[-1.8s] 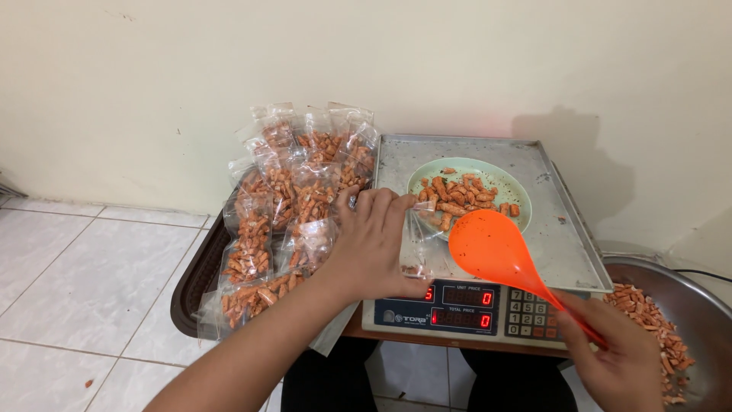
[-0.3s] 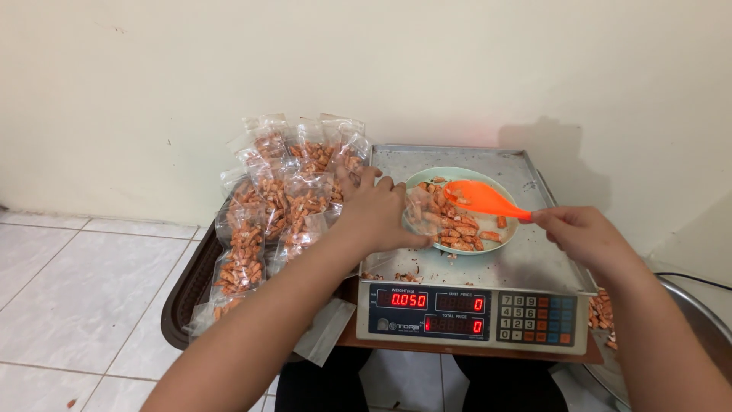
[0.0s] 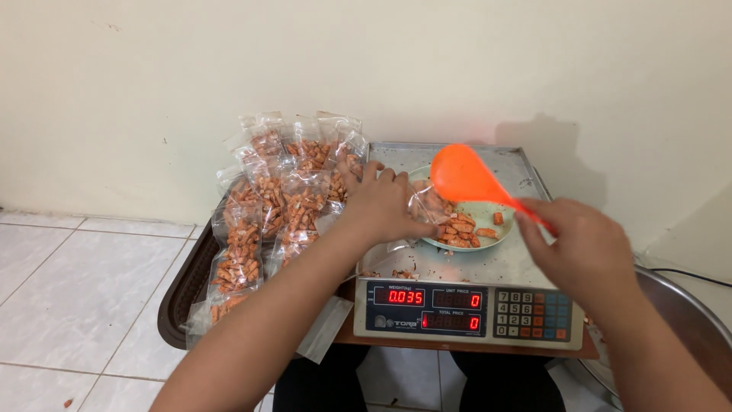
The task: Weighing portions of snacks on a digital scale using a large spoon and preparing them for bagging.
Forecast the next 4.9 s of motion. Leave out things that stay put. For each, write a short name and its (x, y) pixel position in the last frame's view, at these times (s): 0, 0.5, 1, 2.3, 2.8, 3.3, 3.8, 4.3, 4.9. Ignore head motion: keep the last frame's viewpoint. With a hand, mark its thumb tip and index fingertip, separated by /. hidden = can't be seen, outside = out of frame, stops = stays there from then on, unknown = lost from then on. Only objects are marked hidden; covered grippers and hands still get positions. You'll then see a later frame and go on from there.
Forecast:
orange plastic spoon: (474, 182) (477, 188) (470, 189) (486, 188) (489, 186) (504, 218) (496, 208) (515, 176) (473, 206)
clear plastic snack bag: (412, 217) (408, 207) (417, 212) (427, 213) (428, 211) (425, 223) (429, 218) (428, 207) (418, 207)
left hand: (442, 232)/(402, 189) (432, 235)/(391, 181) (443, 227)/(403, 181) (457, 229)/(417, 189) (460, 227)/(425, 183) (444, 250)/(415, 203) (452, 245)/(417, 221) (452, 228)/(417, 184) (437, 233)/(404, 182)
right hand: (523, 218)/(518, 206) (511, 205)/(509, 201) (515, 218)/(513, 207) (527, 230)/(524, 215) (538, 228)/(533, 214) (552, 243)/(549, 238) (540, 227)/(535, 230) (552, 219)/(555, 206) (509, 221)/(506, 221)

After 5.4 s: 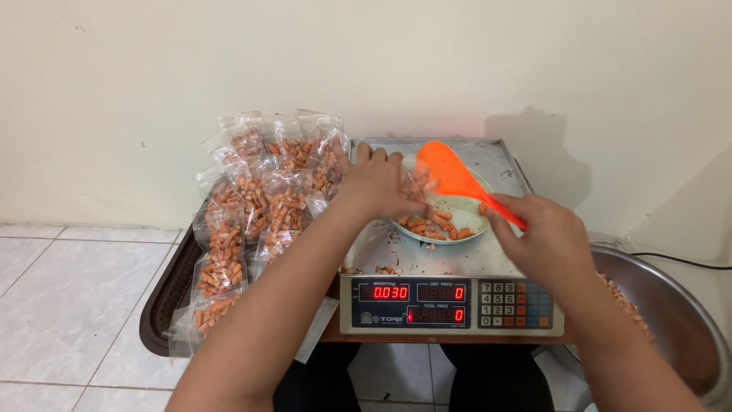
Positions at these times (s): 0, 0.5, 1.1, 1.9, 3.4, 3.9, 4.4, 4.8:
orange plastic spoon: (455, 177) (491, 194) (460, 218) (450, 189) (473, 165) (463, 191) (449, 193) (457, 195)
clear plastic snack bag: (405, 192) (386, 202) (405, 208) (382, 197) (349, 154) (357, 177) (392, 198) (400, 197)
left hand: (432, 211)/(398, 161) (404, 221)/(385, 177) (431, 232)/(399, 196) (395, 217)/(371, 174) (360, 121)/(360, 103) (388, 177)/(367, 139) (404, 224)/(379, 182) (405, 216)/(386, 179)
right hand: (493, 210)/(493, 196) (537, 216)/(530, 209) (509, 230)/(499, 237) (486, 209)/(485, 203) (523, 205)/(514, 193) (507, 220)/(504, 207) (485, 216)/(482, 208) (496, 215)/(491, 208)

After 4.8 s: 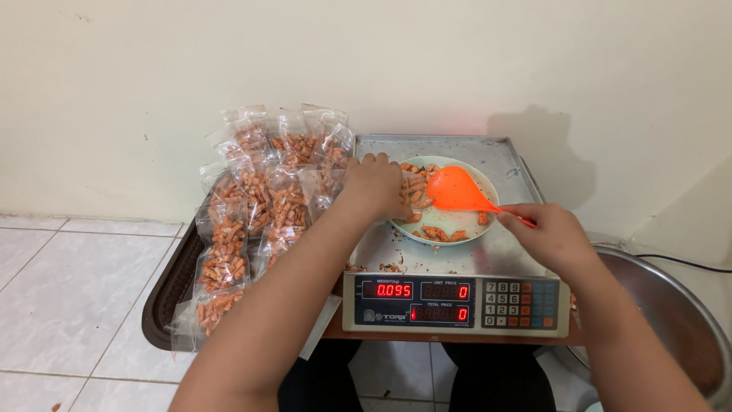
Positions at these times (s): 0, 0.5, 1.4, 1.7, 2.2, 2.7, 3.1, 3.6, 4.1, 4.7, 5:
orange plastic spoon: (463, 193) (454, 198) (447, 208) (450, 212) (465, 158) (504, 161) (466, 220) (482, 198) (449, 220) (468, 162) (509, 168)
clear plastic snack bag: (405, 195) (404, 191) (393, 189) (398, 186) (400, 188) (327, 155) (329, 163) (380, 202) (391, 206) (385, 202) (369, 204)
left hand: (411, 214)/(391, 176) (418, 212)/(397, 163) (402, 211)/(386, 158) (415, 206)/(393, 151) (437, 200)/(413, 146) (352, 126)/(332, 93) (358, 149)/(322, 108) (403, 241)/(388, 179) (421, 230)/(396, 179) (420, 220)/(400, 158) (397, 225)/(379, 163)
right hand: (503, 215)/(498, 208) (498, 218)/(495, 218) (492, 225)/(487, 221) (496, 224)/(490, 224) (503, 205)/(504, 188) (547, 209)/(538, 197) (529, 244)/(515, 230) (535, 225)/(530, 213) (497, 229)/(488, 237) (512, 210)/(512, 191) (552, 203)/(551, 189)

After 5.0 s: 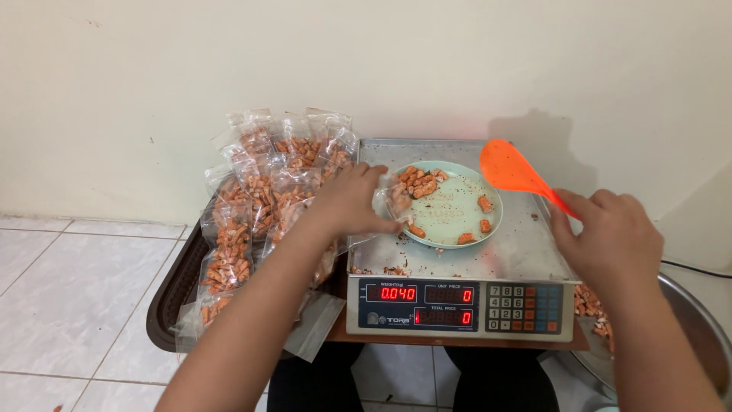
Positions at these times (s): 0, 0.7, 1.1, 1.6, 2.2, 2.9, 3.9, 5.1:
orange plastic spoon: (515, 173) (464, 224) (456, 228) (463, 185) (473, 172) (474, 198) (472, 180) (485, 190)
clear plastic snack bag: (375, 208) (377, 219) (373, 216) (379, 210) (366, 193) (376, 211) (378, 209) (382, 208)
left hand: (403, 229)/(385, 167) (425, 237)/(408, 173) (426, 230)/(406, 164) (428, 226)/(409, 163) (401, 204)/(375, 151) (404, 234)/(382, 174) (417, 220)/(398, 159) (414, 220)/(405, 148)
right hand: (557, 208)/(557, 194) (528, 238)/(510, 232) (510, 233)/(498, 250) (519, 219)/(514, 212) (513, 206)/(508, 186) (523, 219)/(520, 211) (522, 209)/(515, 205) (542, 221)/(532, 211)

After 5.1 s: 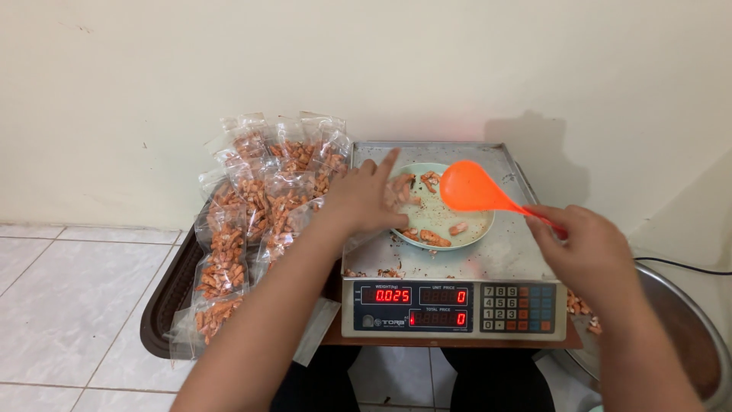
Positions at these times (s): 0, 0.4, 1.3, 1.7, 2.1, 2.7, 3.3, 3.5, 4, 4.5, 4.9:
orange plastic spoon: (477, 191) (454, 220) (448, 181) (453, 174) (461, 174) (437, 209) (454, 174) (445, 171) (460, 167) (478, 171) (429, 198)
clear plastic snack bag: (375, 211) (372, 215) (375, 207) (369, 204) (363, 199) (359, 200) (382, 199) (383, 198) (365, 196) (355, 198) (358, 205)
left hand: (407, 222)/(398, 150) (410, 233)/(396, 165) (415, 224)/(401, 160) (402, 215)/(385, 153) (395, 216)/(371, 159) (400, 203)/(375, 150) (417, 216)/(402, 151) (414, 212)/(397, 149) (403, 200)/(381, 144) (391, 208)/(368, 153) (389, 218)/(366, 161)
right hand: (534, 221)/(524, 211) (517, 234)/(502, 226) (508, 211)/(501, 204) (503, 215)/(495, 201) (499, 208)/(500, 196) (479, 217)/(474, 217) (508, 208)/(502, 197) (491, 217)/(489, 199) (510, 214)/(504, 197) (512, 201)/(510, 186) (473, 219)/(466, 203)

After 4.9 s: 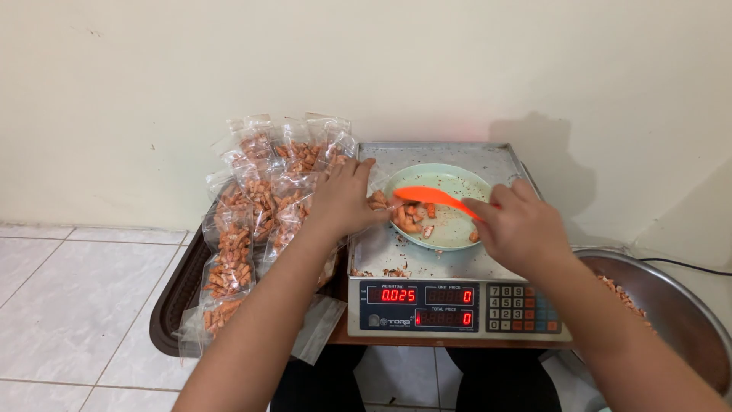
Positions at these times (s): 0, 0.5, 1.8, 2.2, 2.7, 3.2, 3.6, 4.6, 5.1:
orange plastic spoon: (435, 198) (457, 210) (474, 170) (461, 187) (437, 211) (460, 183) (457, 154) (456, 222) (462, 225)
clear plastic snack bag: (364, 206) (370, 209) (380, 201) (365, 205) (369, 202) (379, 195) (381, 196) (377, 215) (384, 222)
left hand: (395, 218)/(372, 161) (408, 226)/(393, 168) (415, 214)/(395, 161) (398, 216)/(375, 166) (408, 212)/(380, 162) (413, 204)/(388, 153) (416, 207)/(393, 152) (429, 230)/(412, 171) (431, 247)/(426, 180)
right hand: (479, 219)/(472, 204) (511, 227)/(506, 220) (521, 216)/(515, 201) (505, 215)/(499, 205) (482, 216)/(477, 212) (515, 201)/(510, 200) (506, 199)/(502, 182) (510, 238)/(500, 236) (524, 240)/(512, 235)

